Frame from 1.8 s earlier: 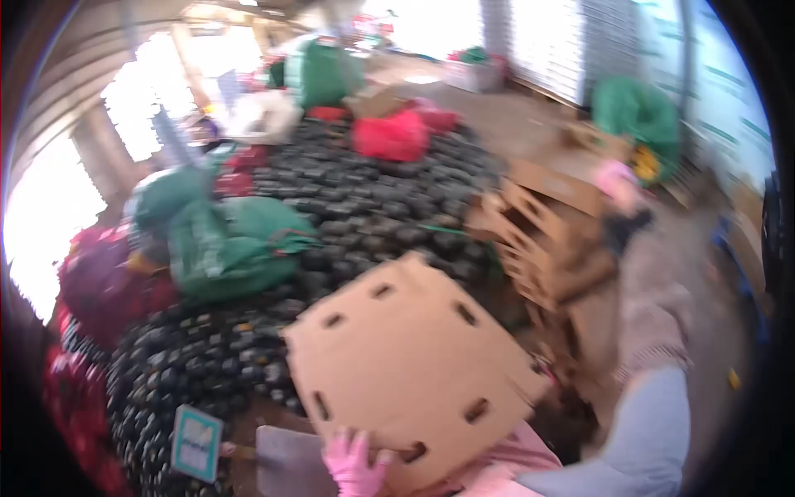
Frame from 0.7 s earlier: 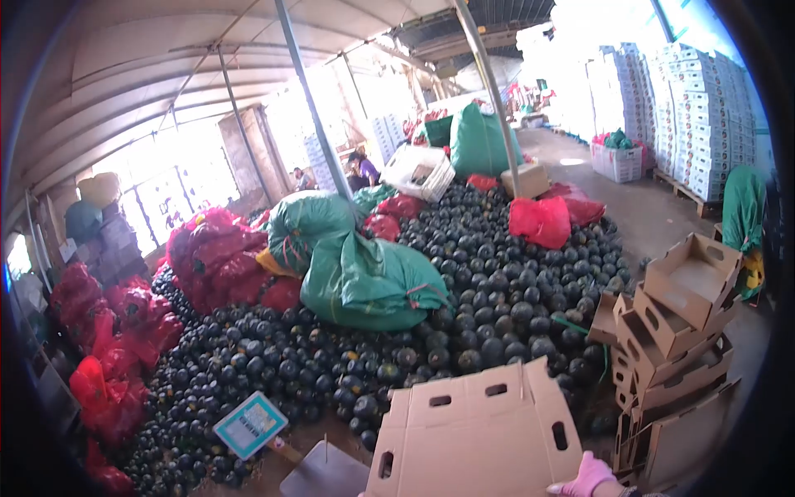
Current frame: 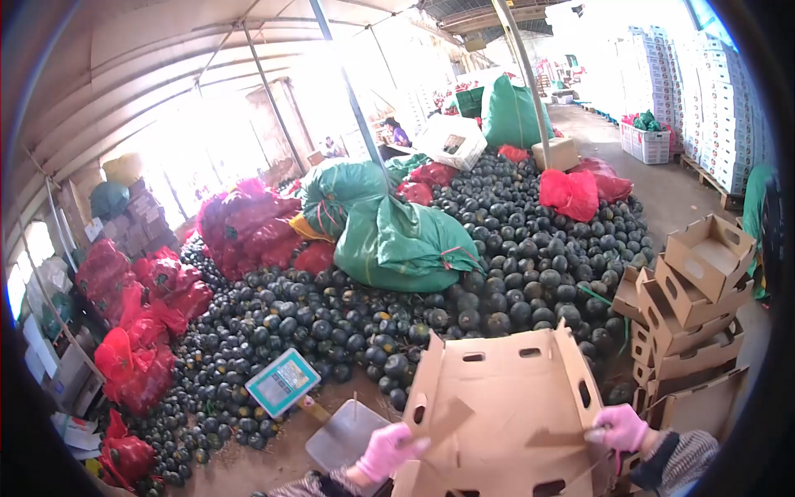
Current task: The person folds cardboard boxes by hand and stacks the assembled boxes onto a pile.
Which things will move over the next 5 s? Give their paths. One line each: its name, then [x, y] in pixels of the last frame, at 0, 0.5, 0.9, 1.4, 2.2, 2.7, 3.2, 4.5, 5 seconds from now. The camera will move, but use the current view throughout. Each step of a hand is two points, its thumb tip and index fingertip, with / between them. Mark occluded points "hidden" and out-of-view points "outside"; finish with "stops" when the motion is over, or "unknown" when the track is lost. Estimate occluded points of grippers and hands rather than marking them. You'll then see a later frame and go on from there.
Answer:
brown cardboard tray box: [507, 420] [504, 441] [510, 440] [502, 444] [516, 417] [515, 402] [511, 426] [502, 421] [509, 429]
left hand: [431, 456]/[415, 444] [403, 463]/[403, 468] [417, 488]/[409, 482] [464, 468]/[444, 465] [481, 369]/[472, 345] [424, 479]/[411, 450] outside/[452, 471] outside outside/[480, 478]
right hand: [584, 442]/[591, 436] [591, 442]/[591, 439] [609, 454]/[609, 450] [603, 458]/[596, 456] [606, 453]/[604, 449] [602, 449]/[601, 446] [600, 457]/[597, 455] [581, 489]/[579, 471] [538, 494]/[537, 477]

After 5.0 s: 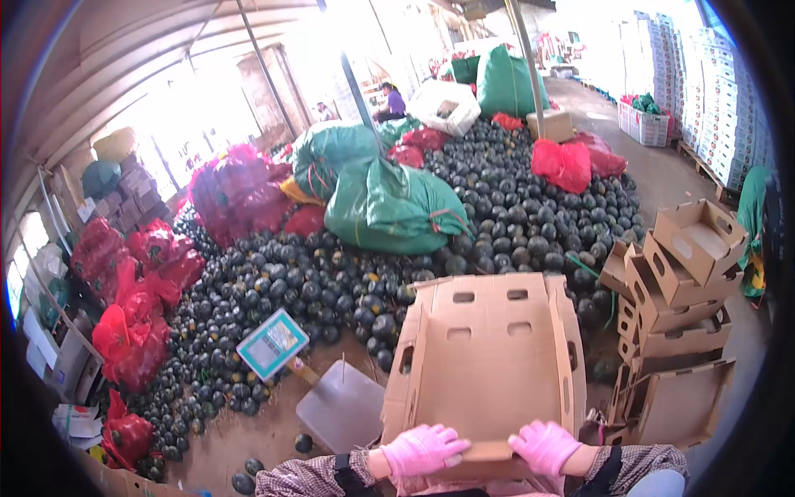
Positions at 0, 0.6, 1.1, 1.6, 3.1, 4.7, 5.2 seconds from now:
brown cardboard tray box: [491, 391] [492, 357] [491, 368] [495, 372] [481, 385] hidden [696, 389]
brown cardboard tray box: [491, 293] [491, 293] [491, 293] [491, 293] [491, 293] [491, 293] [504, 373]
left hand: [451, 464]/[462, 441] [430, 392]/[430, 372] [409, 361]/[417, 352] [407, 374]/[412, 362] [407, 369]/[433, 370] unknown
right hand: [519, 462]/[518, 444] [552, 354]/[553, 350] [553, 370]/[543, 367] [562, 379]/[551, 372] [562, 379]/[552, 374] unknown

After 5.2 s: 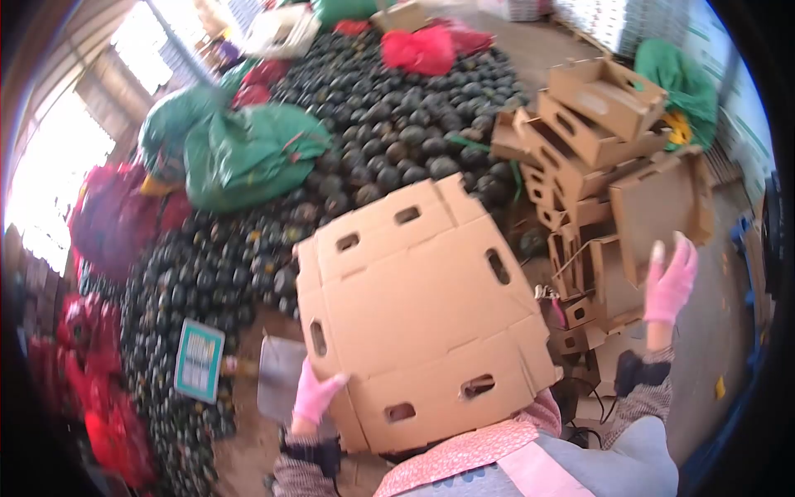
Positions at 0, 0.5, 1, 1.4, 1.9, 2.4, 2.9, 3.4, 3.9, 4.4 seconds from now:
brown cardboard tray box: [416, 311] [407, 323] [410, 313] [406, 321] [414, 289] [362, 311] [429, 356] [431, 350] [425, 348] [410, 335]
left hand: [346, 376]/[324, 352] [346, 384]/[301, 354] [358, 422]/[347, 387] [290, 382]/[295, 385] [331, 390]/[313, 370] [338, 397]/[318, 383] [377, 457]/[371, 447] [379, 455]/[377, 437] [385, 453]/[372, 432] [362, 414]/[348, 401]
right hand: [649, 255]/[665, 241] [485, 340]/[493, 282] [519, 314]/[511, 302] [530, 260]/[527, 267] [474, 154]/[448, 152] [539, 207]/[511, 194] [554, 369]/[536, 363] [574, 335]/[565, 294] [548, 364]/[549, 353] [525, 355]/[523, 341]

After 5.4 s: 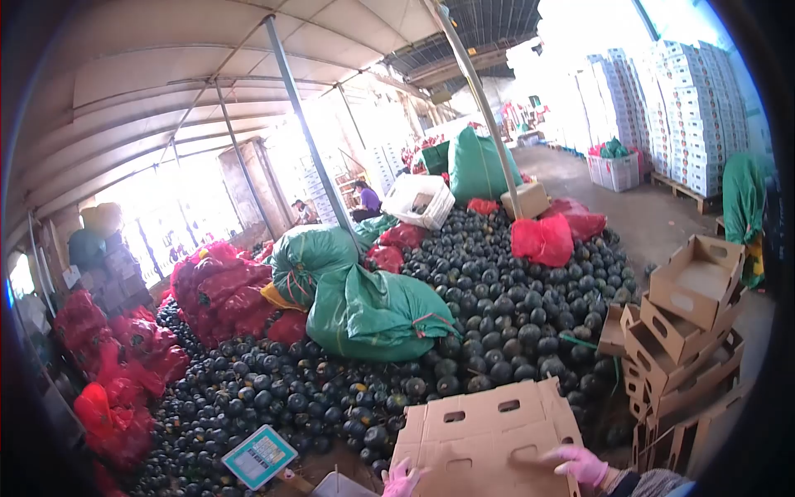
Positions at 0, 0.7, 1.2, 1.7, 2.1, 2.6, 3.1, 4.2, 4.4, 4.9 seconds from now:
brown cardboard tray box: [491, 472] [487, 489] outside hidden hidden hidden hidden hidden hidden hidden
brown cardboard tray box: [482, 414] [482, 414] [482, 414] [482, 414] [482, 414] [505, 479] [480, 494] outside outside outside
left hand: [424, 475]/[424, 466] outside outside/[456, 492] unknown
right hand: [555, 473]/[544, 454] [566, 470]/[558, 470] [525, 485]/[524, 481] unknown

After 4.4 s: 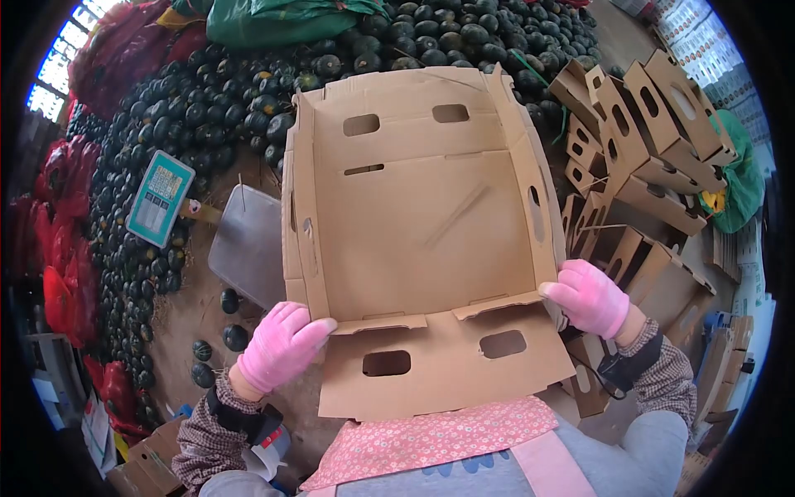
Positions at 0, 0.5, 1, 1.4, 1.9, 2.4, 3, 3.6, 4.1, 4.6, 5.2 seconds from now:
brown cardboard tray box: [420, 242] [420, 220] [412, 221] [423, 265] [433, 284] [431, 288] [425, 283] [414, 290] [403, 278] [420, 234] [524, 130]
left hand: [325, 345]/[329, 327] [336, 281]/[323, 258] [373, 325]/[384, 302] [326, 193]/[336, 178] [338, 194]/[319, 174] [337, 192]/[302, 169] [150, 152]/[142, 138] [358, 212]/[370, 180] [375, 206]/[380, 178] [316, 206]/[298, 200] [312, 215]/[285, 191]
right hand: [551, 306]/[547, 290] [514, 290]/[522, 257] [469, 228]/[465, 221] [534, 141]/[527, 125] [568, 165]/[550, 142] [560, 173]/[535, 172] [571, 169]/[536, 177] [525, 243]/[490, 181] [493, 201]/[495, 199] [550, 196]/[553, 181] [562, 180]/[561, 182]

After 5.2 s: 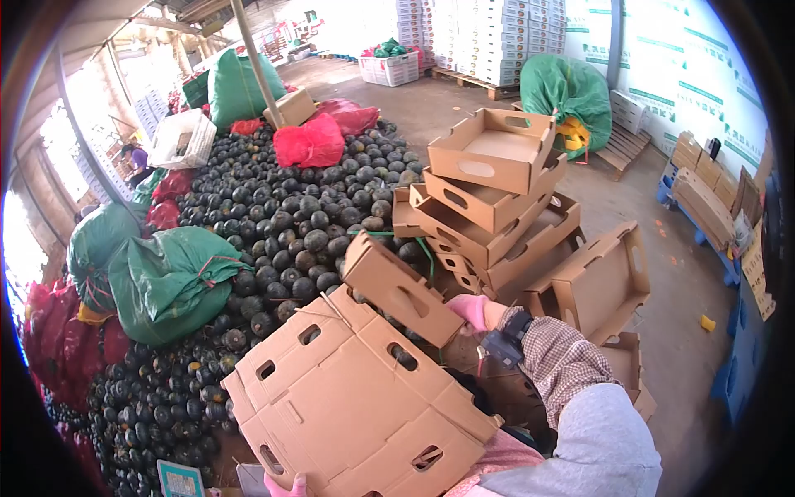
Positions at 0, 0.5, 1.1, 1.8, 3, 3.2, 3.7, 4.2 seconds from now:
brown cardboard tray box: [400, 292] [540, 337] [647, 362] hidden hidden hidden hidden hidden
brown cardboard tray box: [354, 404] [354, 404] [354, 404] [357, 417] [371, 434] [375, 437] [370, 433] [374, 417]

